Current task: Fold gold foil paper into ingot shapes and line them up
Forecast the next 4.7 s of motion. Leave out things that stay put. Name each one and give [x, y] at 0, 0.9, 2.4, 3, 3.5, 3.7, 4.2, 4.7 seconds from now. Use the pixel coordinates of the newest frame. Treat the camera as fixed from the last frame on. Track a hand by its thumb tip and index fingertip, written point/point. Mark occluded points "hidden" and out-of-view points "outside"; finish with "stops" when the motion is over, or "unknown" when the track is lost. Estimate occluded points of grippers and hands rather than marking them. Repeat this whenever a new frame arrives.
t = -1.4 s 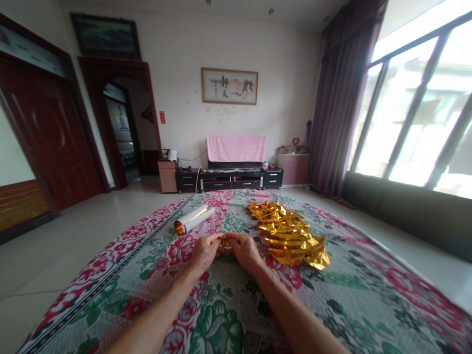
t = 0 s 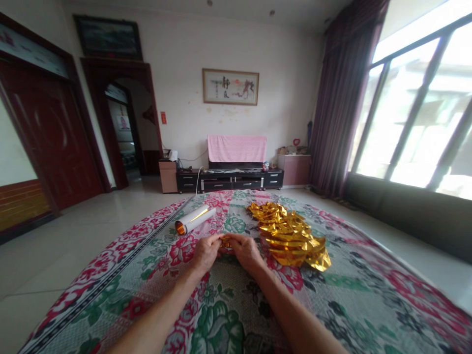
gold foil ingot: [226, 245] [225, 239] [224, 236] [227, 237] [230, 243] [244, 247] [312, 261] [328, 273]
left hand: [220, 240]/[224, 234] [220, 234]/[223, 235] [212, 239]/[216, 227] [214, 242]/[217, 239] [218, 248]/[220, 245] [231, 251]/[234, 248] [297, 265]/[304, 263] [310, 275]/[317, 276]
right hand: [231, 240]/[224, 235] [237, 239]/[232, 227] [238, 237]/[235, 231] [241, 241]/[238, 224] [246, 250]/[240, 232] [259, 252]/[252, 238] [336, 271]/[323, 257] [354, 259]/[341, 247]

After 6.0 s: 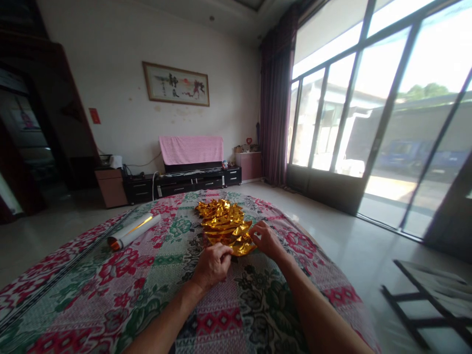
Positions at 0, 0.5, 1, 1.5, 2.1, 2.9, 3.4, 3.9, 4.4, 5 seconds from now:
gold foil ingot: [242, 249] [245, 248] [245, 243] stops
left hand: [228, 255]/[234, 254] [234, 253]/[239, 253] [238, 249]/[241, 250] [243, 246]/[245, 246] [244, 244]/[244, 247] [231, 243]/[233, 235] [174, 245]/[181, 242] [119, 245]/[123, 245] [125, 242]/[129, 247] [124, 234]/[126, 236]
right hand: [253, 235]/[249, 236] [255, 232]/[251, 234] [254, 232]/[248, 232] [255, 232]/[248, 231] [256, 230]/[250, 230] [256, 227]/[250, 228] [207, 236]/[201, 240] [157, 254]/[150, 253] stops

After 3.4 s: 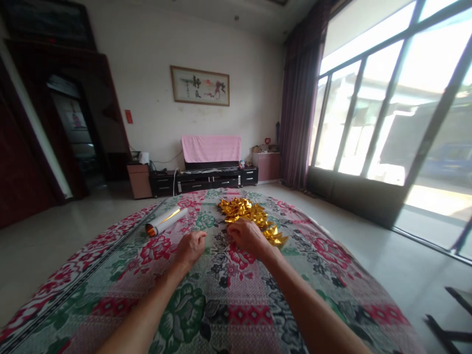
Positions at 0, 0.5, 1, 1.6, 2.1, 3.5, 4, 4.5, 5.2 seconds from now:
gold foil sheet with white back: hidden hidden [167, 217] [170, 217] [195, 217] [191, 228] [192, 225] [189, 224] [191, 239]
left hand: [202, 237]/[208, 235] [156, 232]/[158, 232] [159, 230]/[162, 235] [160, 223]/[160, 225] [184, 228]/[187, 228] [185, 227]/[189, 224] [182, 224]/[184, 229] [186, 226]/[188, 220] [184, 244]/[191, 238]
right hand: [235, 232]/[229, 236] [188, 244]/[181, 243] [187, 242]/[180, 244] [188, 241]/[180, 242] [209, 219]/[210, 219] [199, 220]/[201, 209] [200, 221]/[197, 223] [200, 222]/[198, 219] [204, 247]/[196, 235]

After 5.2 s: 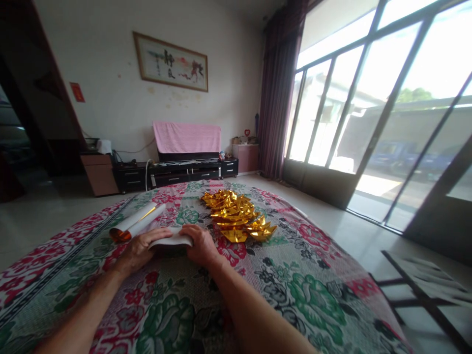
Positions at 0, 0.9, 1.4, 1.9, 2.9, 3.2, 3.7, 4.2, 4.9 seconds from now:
gold foil sheet with white back: [171, 239] [172, 242] [172, 234] [175, 239] [173, 233] [174, 231] [176, 231] [177, 229] [175, 225]
left hand: [163, 246]/[172, 238] [161, 252]/[165, 250] [164, 238]/[158, 247] [163, 242]/[161, 243] [164, 231]/[167, 229] [165, 228]/[167, 228] [165, 228]/[166, 231] [163, 226]/[162, 231] [161, 222]/[162, 224]
right hand: [188, 246]/[177, 235] [185, 241]/[187, 248] [190, 231]/[188, 234] [191, 238]/[193, 230] [192, 228]/[195, 215] [190, 225]/[196, 215] [191, 224]/[190, 223] stops

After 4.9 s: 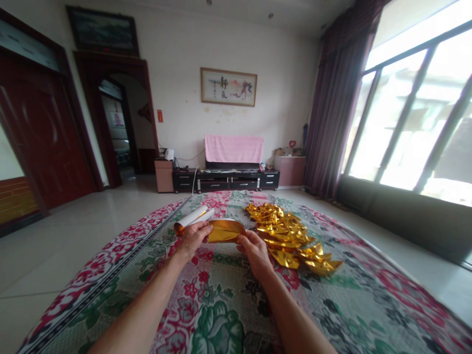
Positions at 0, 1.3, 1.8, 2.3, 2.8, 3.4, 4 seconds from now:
left hand: [214, 226]/[214, 228] [222, 234]/[222, 230] [222, 233]/[221, 228] [218, 233]/[219, 231] [216, 230]/[214, 229] stops
right hand: [240, 235]/[239, 233] [249, 231]/[245, 230] [247, 231]/[252, 222] [243, 233]/[242, 227] [242, 234]/[238, 227] [244, 233]/[241, 234] [245, 231]/[243, 233]

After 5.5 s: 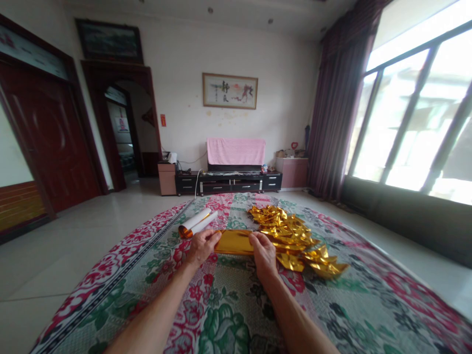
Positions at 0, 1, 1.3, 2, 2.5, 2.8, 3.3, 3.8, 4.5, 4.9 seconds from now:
gold foil sheet with white back: [235, 243] [231, 252] stops
left hand: [220, 236]/[219, 242] [216, 243]/[215, 249] [216, 243]/[214, 249] [216, 242]/[215, 247] [217, 243]/[218, 238] [218, 243]/[218, 242] [219, 248]/[218, 247] [219, 248]/[218, 248] [228, 256]/[219, 251] [225, 256]/[219, 250]
right hand: [250, 235]/[250, 238] [248, 246]/[245, 249] [249, 248]/[247, 251] [247, 246]/[245, 251] [247, 246]/[245, 252] [247, 247]/[245, 252] [247, 246]/[245, 252] [244, 250]/[240, 252] [238, 259]/[241, 256] [242, 259]/[240, 255]

